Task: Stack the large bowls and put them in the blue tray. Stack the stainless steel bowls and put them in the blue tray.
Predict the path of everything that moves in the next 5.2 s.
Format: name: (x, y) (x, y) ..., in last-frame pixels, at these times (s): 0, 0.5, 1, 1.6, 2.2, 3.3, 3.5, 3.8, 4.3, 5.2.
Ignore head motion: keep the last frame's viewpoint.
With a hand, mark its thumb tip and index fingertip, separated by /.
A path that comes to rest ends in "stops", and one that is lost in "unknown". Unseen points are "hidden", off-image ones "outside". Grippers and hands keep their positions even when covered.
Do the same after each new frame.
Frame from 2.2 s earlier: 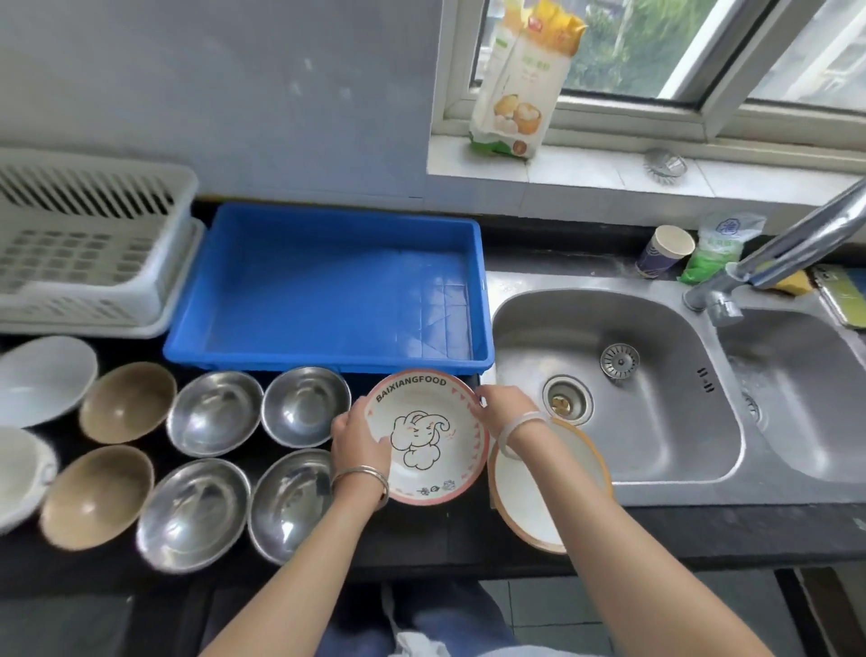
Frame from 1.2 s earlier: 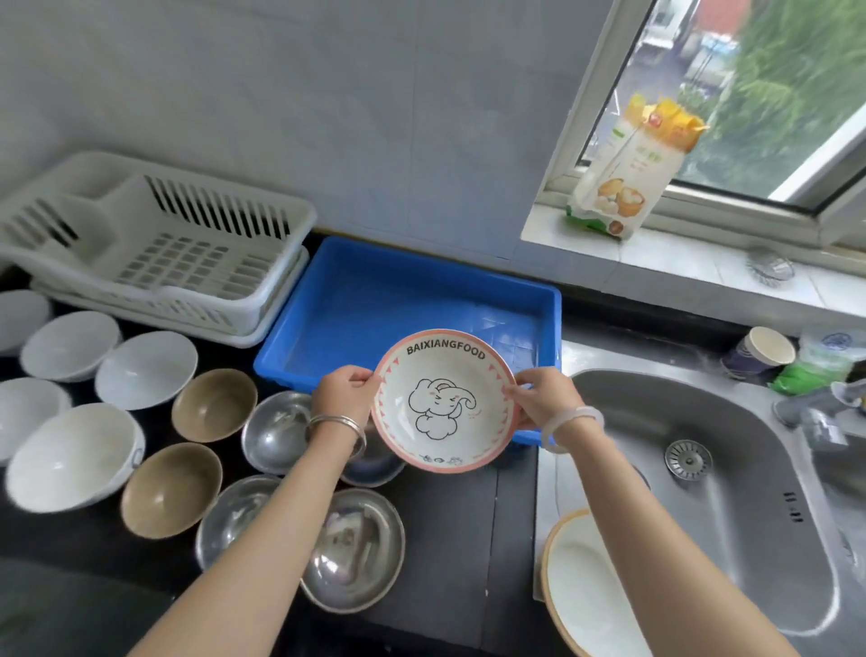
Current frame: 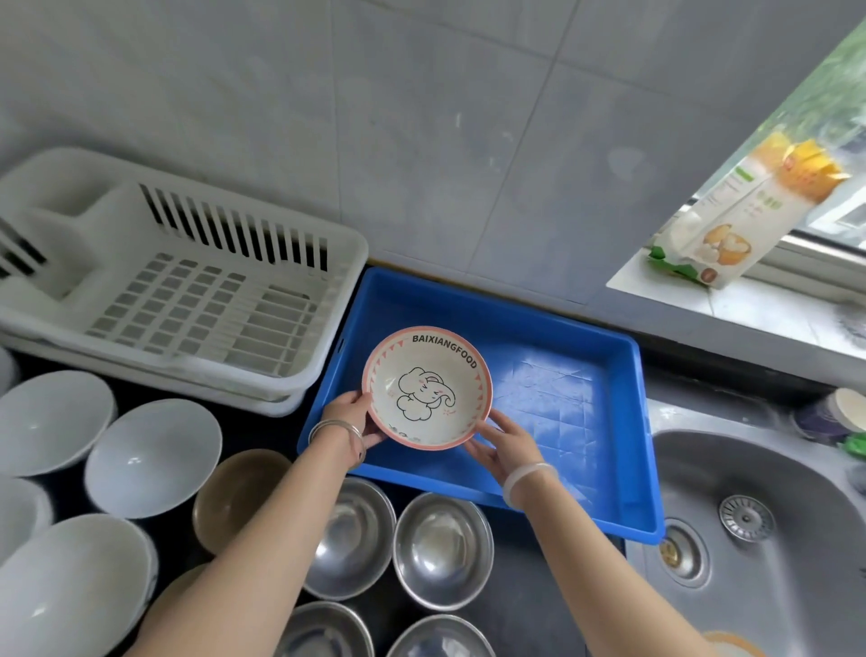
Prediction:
large pink-rimmed elephant bowl: (428, 387) (413, 349) (415, 343) (421, 388) stops
large orange-rimmed bowl: (732, 646) (732, 646) (732, 646) (732, 646) outside (487, 392) (447, 347) (426, 331) (418, 335) (420, 337)
left hand: (374, 398)/(378, 392) (370, 371)/(373, 372) (375, 369)/(376, 363) (529, 503)/(521, 475) outside (428, 398)/(427, 393) (391, 358)/(394, 345) (375, 346)/(379, 322) (374, 350)/(376, 327) (388, 536)/(386, 517)
right hand: (470, 421)/(471, 405) (450, 384)/(457, 372) (455, 373)/(459, 366) (595, 492)/(582, 474) outside (547, 403)/(543, 389) (501, 353)/(494, 342) (476, 340)/(468, 328) (466, 341)/(465, 329) (509, 497)/(494, 502)

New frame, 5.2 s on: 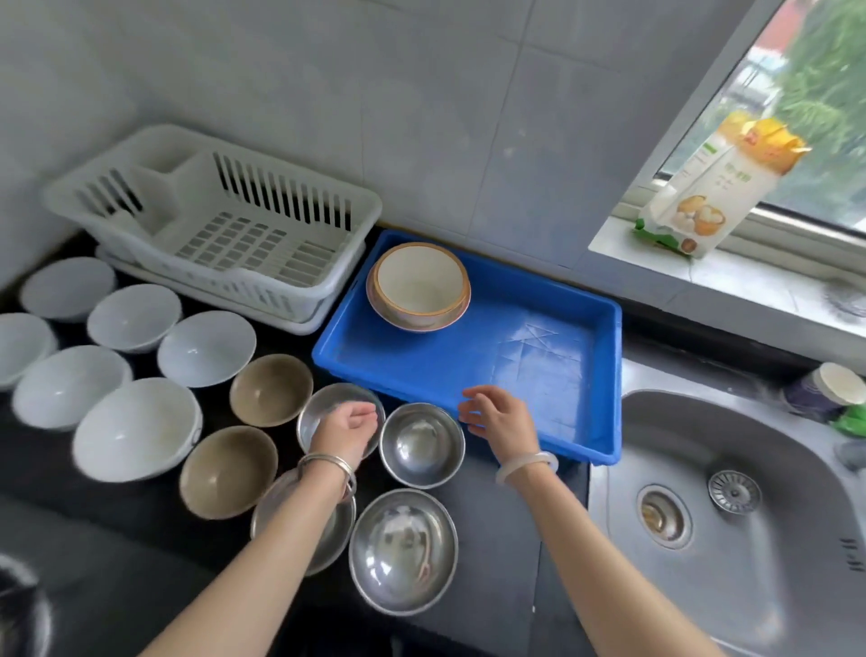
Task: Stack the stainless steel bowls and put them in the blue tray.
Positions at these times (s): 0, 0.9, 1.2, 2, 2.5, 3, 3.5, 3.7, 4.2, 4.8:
stainless steel bowl: (422, 444) (453, 455) (471, 490) (457, 508) (475, 458) (511, 366) (506, 341) (509, 338) (508, 311) (507, 302)
stainless steel bowl: (403, 551) (417, 539) (434, 531) (441, 546) (466, 503) (500, 403) (497, 374) (498, 370) (499, 340) (500, 332)
left hand: (374, 420)/(375, 410) (382, 500)/(394, 488) (406, 490)/(411, 472) (412, 500)/(411, 484) (431, 442)/(432, 427) (472, 351)/(475, 347) (472, 334)/(480, 333) (471, 336)/(476, 339) (478, 316)/(482, 317) (478, 317)/(477, 320)
right hand: (476, 401)/(461, 399) (496, 476)/(483, 474) (513, 488)/(507, 483) (496, 498)/(502, 489) (517, 456)/(512, 450) (550, 372)/(542, 371) (535, 362)/(533, 351) (536, 361)/(532, 349) (533, 332)/(531, 329) (534, 326)/(526, 324)

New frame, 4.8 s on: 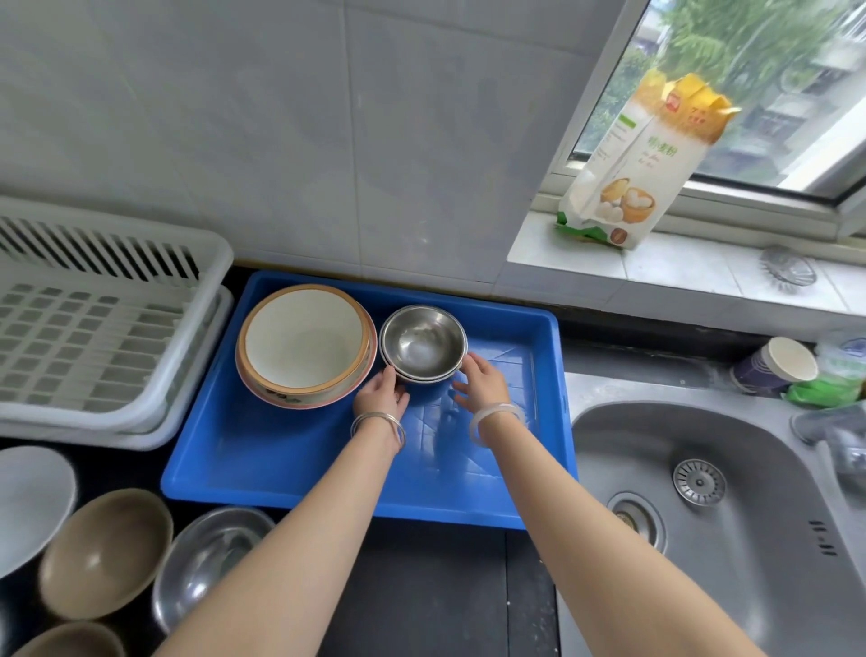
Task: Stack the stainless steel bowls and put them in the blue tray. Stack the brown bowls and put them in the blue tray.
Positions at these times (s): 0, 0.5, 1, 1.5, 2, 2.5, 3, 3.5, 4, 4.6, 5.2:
stainless steel bowl: (424, 343) (422, 370) stops
stainless steel bowl: (207, 562) (207, 562) (230, 560) (230, 603) outside (257, 651) (353, 432) (430, 334) stops
stainless steel bowl: outside outside outside outside outside outside (359, 488) (435, 368) stops
left hand: (392, 368)/(393, 367) (304, 514)/(304, 490) outside outside outside outside (300, 457)/(294, 449) (398, 361)/(385, 337) (394, 365)/(398, 348) (394, 393)/(379, 366) outside/(96, 654)
right hand: (461, 363)/(452, 360) (395, 471)/(380, 466) (274, 555)/(289, 518) (295, 579)/(275, 573) (301, 625)/(297, 613) (303, 611)/(299, 595) (401, 414)/(392, 417) (469, 339)/(454, 345) (468, 345)/(457, 345) (472, 363)/(468, 354) (246, 555)/(238, 550)

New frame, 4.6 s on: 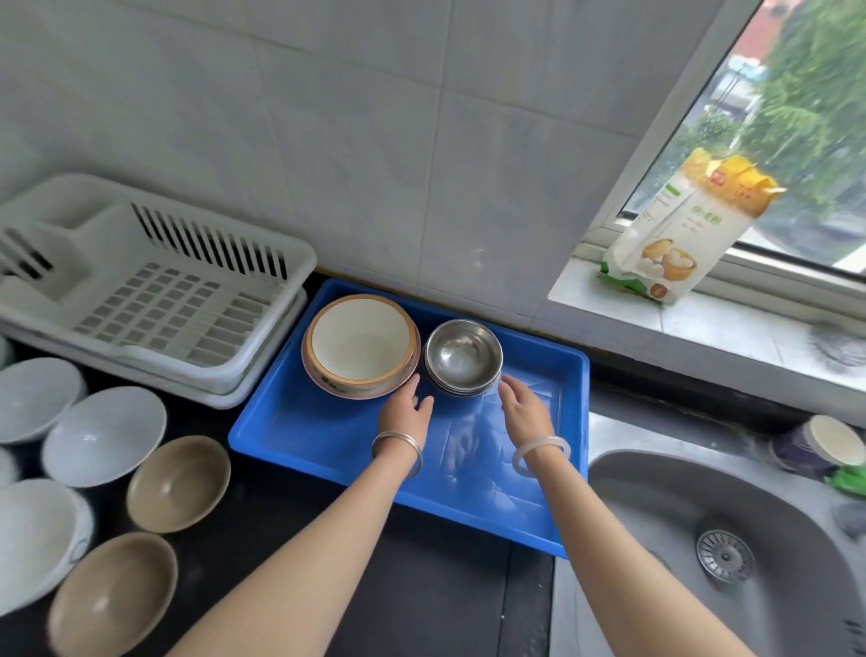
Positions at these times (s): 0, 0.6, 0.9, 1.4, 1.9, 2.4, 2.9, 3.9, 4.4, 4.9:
brown bowl: (177, 484) (177, 484) (177, 484) (169, 489) (133, 594) (161, 573) (292, 460) (524, 409) (533, 379) (535, 381)
brown bowl: (112, 593) (112, 593) (112, 593) (121, 594) (145, 625) (170, 619) (298, 506) (519, 437) (529, 405) (532, 406)
left hand: (427, 397)/(417, 373) (180, 595)/(160, 557) outside/(40, 630) (87, 651)/(62, 620) (77, 635)/(98, 609) (113, 624)/(118, 601) (247, 485)/(248, 473) (503, 429)/(493, 412) (518, 406)/(508, 390) (507, 406)/(495, 392)
right hand: (501, 383)/(498, 376) (283, 508)/(276, 505) (216, 491)/(238, 471) (217, 494)/(197, 502) (179, 553)/(177, 551) (200, 559)/(207, 533) (344, 455)/(335, 445) (538, 445)/(539, 426) (543, 412)/(545, 397) (553, 420)/(551, 415)

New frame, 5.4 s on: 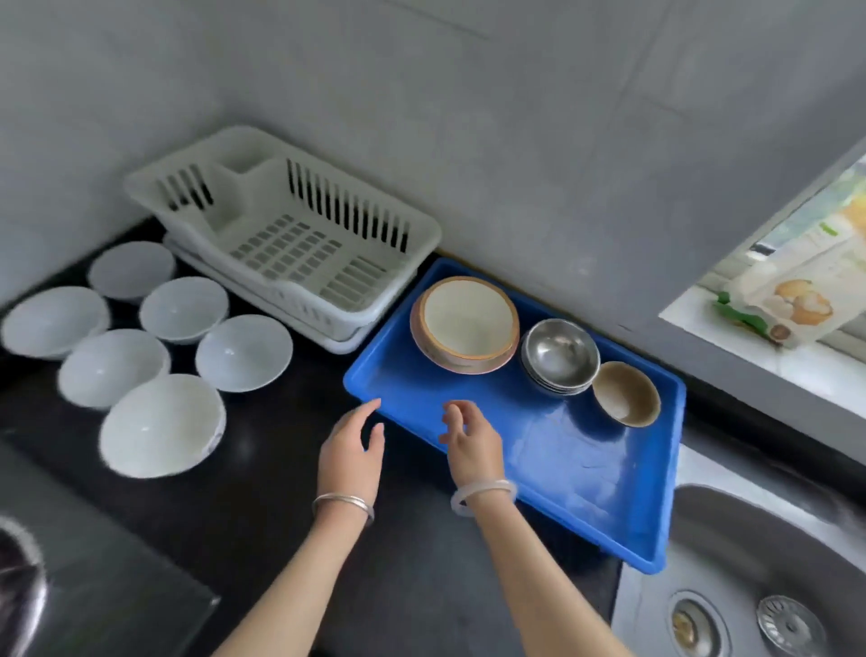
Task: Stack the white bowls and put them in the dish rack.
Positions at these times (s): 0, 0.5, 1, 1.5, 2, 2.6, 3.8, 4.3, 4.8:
white bowl: (244, 352) (244, 352) (250, 342) (176, 418) (188, 423) (196, 394) (299, 213) (297, 216) (283, 206)
white patterned bowl: (162, 425) (162, 425) (163, 427) (175, 466) (184, 463) (191, 436) (298, 240) (296, 243) (281, 231)
left hand: (376, 424)/(377, 397) (127, 476)/(78, 447) (129, 467)/(113, 445) (98, 457)/(113, 445) (125, 463)/(121, 444) (116, 430)/(118, 400) (254, 220)/(266, 216) (252, 224)/(262, 221) (223, 197)/(233, 214)
right hand: (451, 407)/(440, 409) (272, 373)/(286, 372) (275, 361)/(263, 349) (199, 400)/(198, 392) (214, 408)/(218, 404) (215, 387)/(217, 365) (310, 210)/(321, 210) (310, 210)/(318, 211) (305, 192)/(308, 195)

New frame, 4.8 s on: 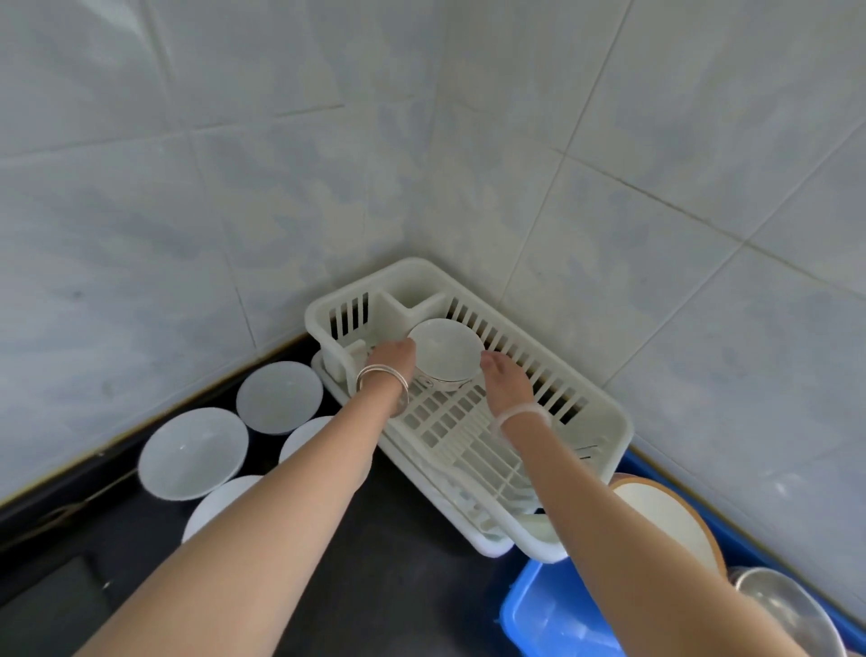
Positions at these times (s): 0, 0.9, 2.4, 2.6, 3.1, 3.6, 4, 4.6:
white bowl: (304, 436) (304, 436) (244, 529) (246, 530) (369, 424) (520, 398) (524, 417) (526, 417)
white bowl: (216, 504) (216, 504) (248, 579) (251, 578) (366, 480) (521, 441) (522, 454) (523, 452)
left hand: (402, 345)/(400, 357) (209, 570)/(177, 525) (188, 559)/(193, 533) (189, 558)/(195, 533) (307, 437)/(311, 412) (480, 407)/(494, 387) (488, 420)/(490, 406) (496, 420)/(499, 404)
right hand: (488, 354)/(482, 351) (357, 477)/(367, 462) (286, 529)/(293, 497) (285, 531)/(289, 500) (412, 439)/(408, 407) (555, 373)/(547, 393) (544, 381)/(548, 403) (541, 396)/(545, 411)

